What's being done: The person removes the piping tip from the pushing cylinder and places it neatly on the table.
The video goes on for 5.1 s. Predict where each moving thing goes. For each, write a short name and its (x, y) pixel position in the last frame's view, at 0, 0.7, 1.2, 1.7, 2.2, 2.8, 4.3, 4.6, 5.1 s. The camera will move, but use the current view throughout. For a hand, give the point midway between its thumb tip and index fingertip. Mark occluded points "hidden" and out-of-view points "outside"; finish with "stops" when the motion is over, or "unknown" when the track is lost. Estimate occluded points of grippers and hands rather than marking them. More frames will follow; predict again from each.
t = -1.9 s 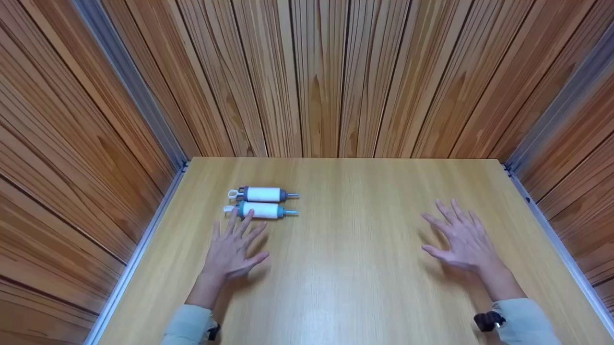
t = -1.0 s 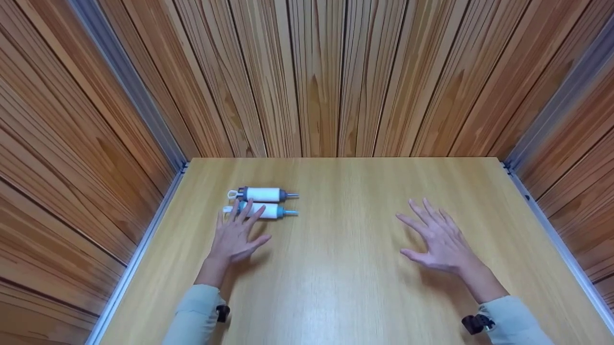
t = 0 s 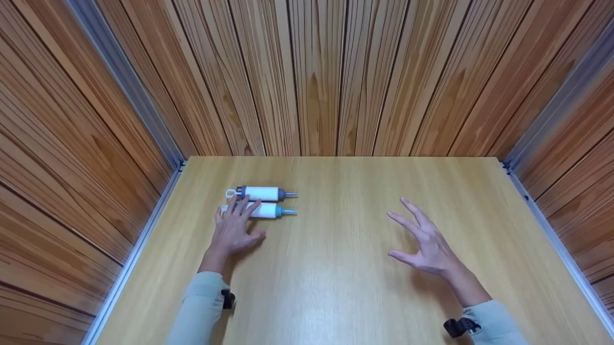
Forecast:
white piping cylinder with blue plunger cap: (257, 210) (257, 210) (257, 217) (257, 218) (264, 217) (275, 215) (310, 217) (319, 218) (331, 221)
blue piping tip: (283, 212) (283, 212) (283, 212) (284, 214) (292, 214) (304, 212) (341, 216) (350, 217) (364, 221)
left hand: (268, 216) (265, 219) (262, 219) (262, 219) (269, 217) (280, 216) (314, 217) (323, 218) (335, 223)
right hand: (394, 234) (403, 221) (400, 224) (399, 223) (396, 225) (387, 224) (371, 222) stops

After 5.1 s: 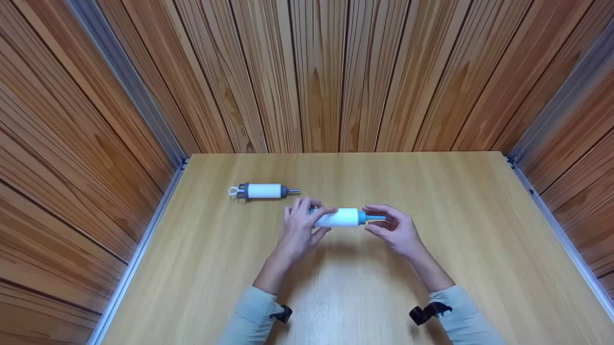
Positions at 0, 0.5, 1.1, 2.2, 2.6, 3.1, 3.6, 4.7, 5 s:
white piping cylinder with blue plunger cap: (335, 218) (340, 220) (338, 222) (343, 227) (345, 228) (344, 229) (345, 231) (348, 233) (350, 234)
blue piping tip: (367, 218) (373, 220) (374, 221) (378, 226) (381, 227) (380, 229) (383, 230) (386, 233) (388, 234)
left hand: (339, 219) (344, 222) (340, 223) (344, 230) (348, 232) (347, 233) (348, 236) (352, 237) (353, 238)
right hand: (372, 217) (371, 221) (372, 223) (375, 226) (378, 227) (379, 230) (382, 227) (384, 232) (386, 231)

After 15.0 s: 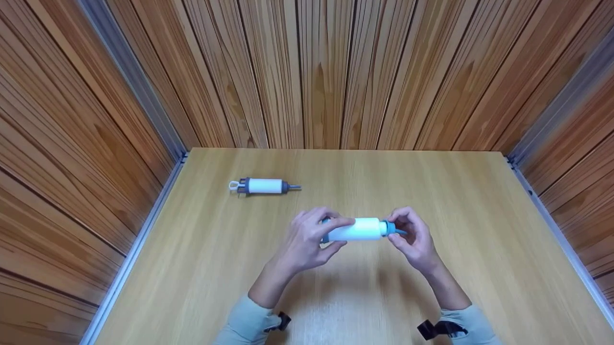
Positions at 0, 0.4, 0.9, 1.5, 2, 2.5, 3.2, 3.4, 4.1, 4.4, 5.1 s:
white piping cylinder with blue plunger cap: (351, 229) (350, 229) (347, 224) (346, 217) (342, 214) (338, 212) (334, 211) (332, 210) stops
left hand: (356, 234) (354, 232) (351, 228) (349, 219) (344, 216) (341, 213) (336, 212) (334, 210) (334, 209) (336, 208) (337, 203)
right hand: (394, 228) (398, 228) (402, 231) (407, 233) (408, 235) (407, 237) (406, 236) (405, 236) (405, 238) (404, 237) (392, 235)

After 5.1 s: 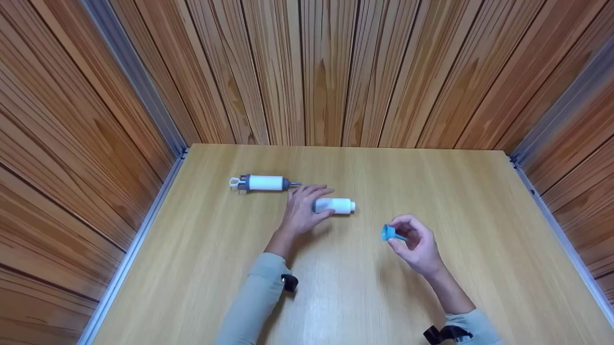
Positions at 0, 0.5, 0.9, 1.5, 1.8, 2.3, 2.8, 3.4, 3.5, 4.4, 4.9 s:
blue piping tip: (391, 234) (383, 228) (380, 227) (373, 226) (368, 223) (365, 219) (365, 218) (365, 219) (365, 219) (358, 217) (359, 220)
left hand: (338, 200) (339, 203) (344, 208) (355, 214) (360, 216) (363, 217) (363, 218) (364, 219) (364, 219) (358, 218) (363, 221)
right hand: (393, 234) (388, 230) (382, 228) (376, 226) (370, 223) (367, 219) (367, 219) (367, 219) (368, 219) (372, 223) (371, 224)

